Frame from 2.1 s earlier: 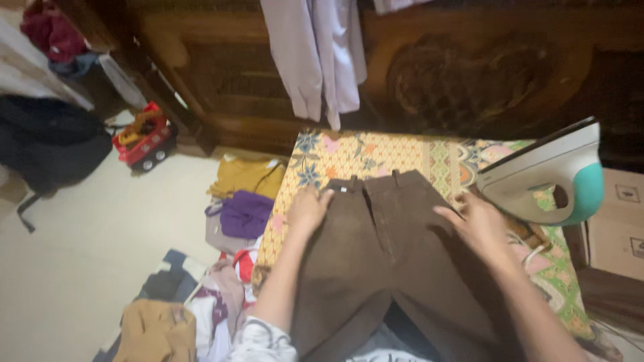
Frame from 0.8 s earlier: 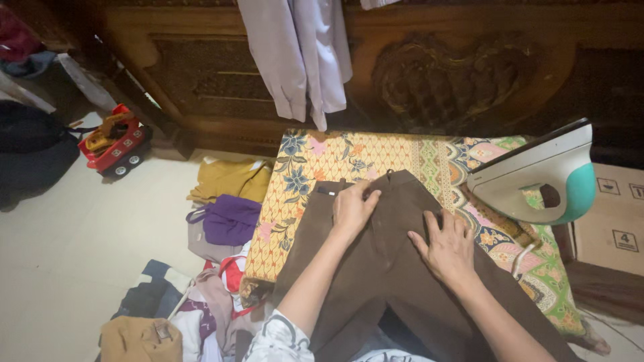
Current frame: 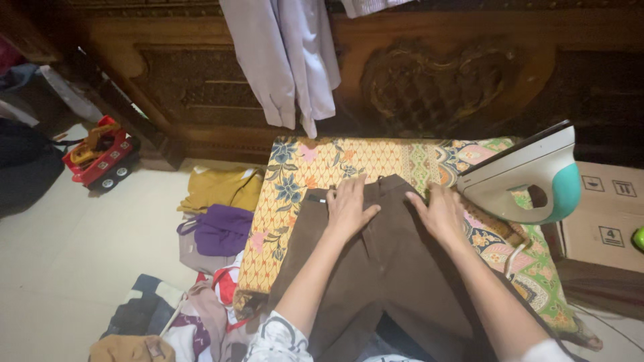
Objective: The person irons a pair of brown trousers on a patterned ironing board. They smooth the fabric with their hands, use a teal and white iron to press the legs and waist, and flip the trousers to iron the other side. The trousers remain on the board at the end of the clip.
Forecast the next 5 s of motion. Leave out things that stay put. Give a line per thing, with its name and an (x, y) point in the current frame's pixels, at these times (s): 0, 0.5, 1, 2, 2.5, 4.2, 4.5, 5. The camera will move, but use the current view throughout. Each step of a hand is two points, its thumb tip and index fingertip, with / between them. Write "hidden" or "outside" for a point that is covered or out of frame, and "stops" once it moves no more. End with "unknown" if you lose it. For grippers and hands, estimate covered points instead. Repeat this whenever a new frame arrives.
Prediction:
teal and white iron: (527, 179) (527, 179) (527, 179) (468, 174) outside (530, 207) (411, 240) (409, 228)
left hand: (377, 208)/(361, 176) (375, 213)/(359, 185) (392, 223)/(385, 188) (364, 211)/(353, 192) (365, 213)/(355, 193) (366, 197)/(352, 180) (358, 194)/(352, 188) (351, 188)/(348, 188)
right hand: (410, 199)/(429, 191) (415, 188)/(426, 190) (404, 205)/(417, 179) (486, 172)/(517, 156) (614, 210)/outside (566, 228)/(588, 202) (407, 225)/(423, 194) (406, 205)/(417, 188)

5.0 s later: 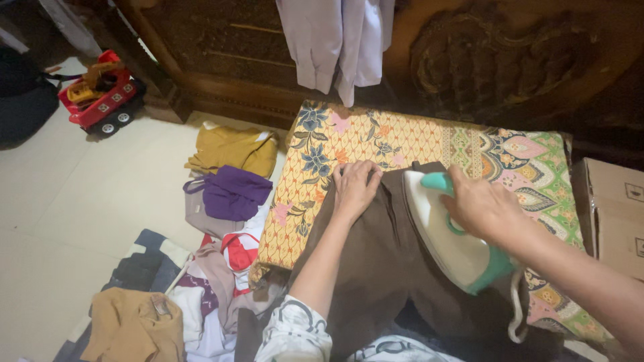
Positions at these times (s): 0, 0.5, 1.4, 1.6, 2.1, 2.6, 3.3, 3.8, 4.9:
brown trousers: (396, 251) (399, 255) (396, 260) (390, 259) (385, 258) (395, 264) (396, 261) (392, 261) (391, 260)
teal and white iron: (455, 229) (471, 249) (464, 233) (458, 215) (457, 223) (459, 231) (453, 236) (444, 238) (438, 246)
left hand: (380, 173)/(376, 172) (379, 174)/(374, 173) (379, 176)/(374, 174) (378, 175)/(373, 172) (378, 174)/(372, 172) (377, 175)/(370, 173) (376, 175)/(370, 173) (374, 174)/(370, 173) (359, 169)/(361, 165)
right hand: (446, 200)/(460, 183) (466, 217)/(481, 201) (468, 198)/(482, 187) (471, 169)/(476, 159) (470, 186)/(474, 169) (464, 195)/(478, 180) (447, 207)/(456, 185) (433, 210)/(447, 190) (427, 226)/(441, 200)

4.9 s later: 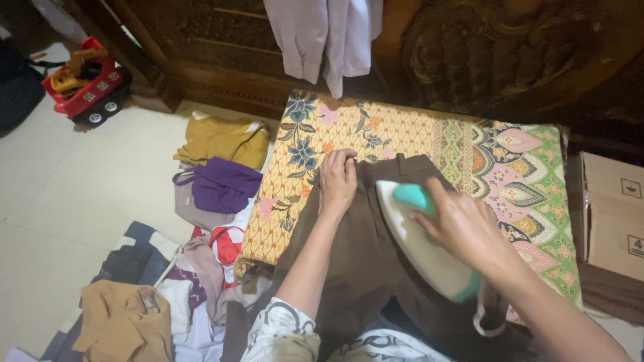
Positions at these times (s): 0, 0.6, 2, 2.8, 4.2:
teal and white iron: (429, 237) (461, 248) (450, 231) (454, 268) (470, 241)
left hand: (350, 160)/(352, 156) (380, 178)/(364, 161) (374, 176)/(362, 161) (367, 168)/(364, 162) (370, 171)/(368, 165)
right hand: (417, 217)/(432, 190) (449, 218)/(466, 201) (438, 198)/(455, 175) (440, 244)/(444, 213) (462, 207)/(482, 184)

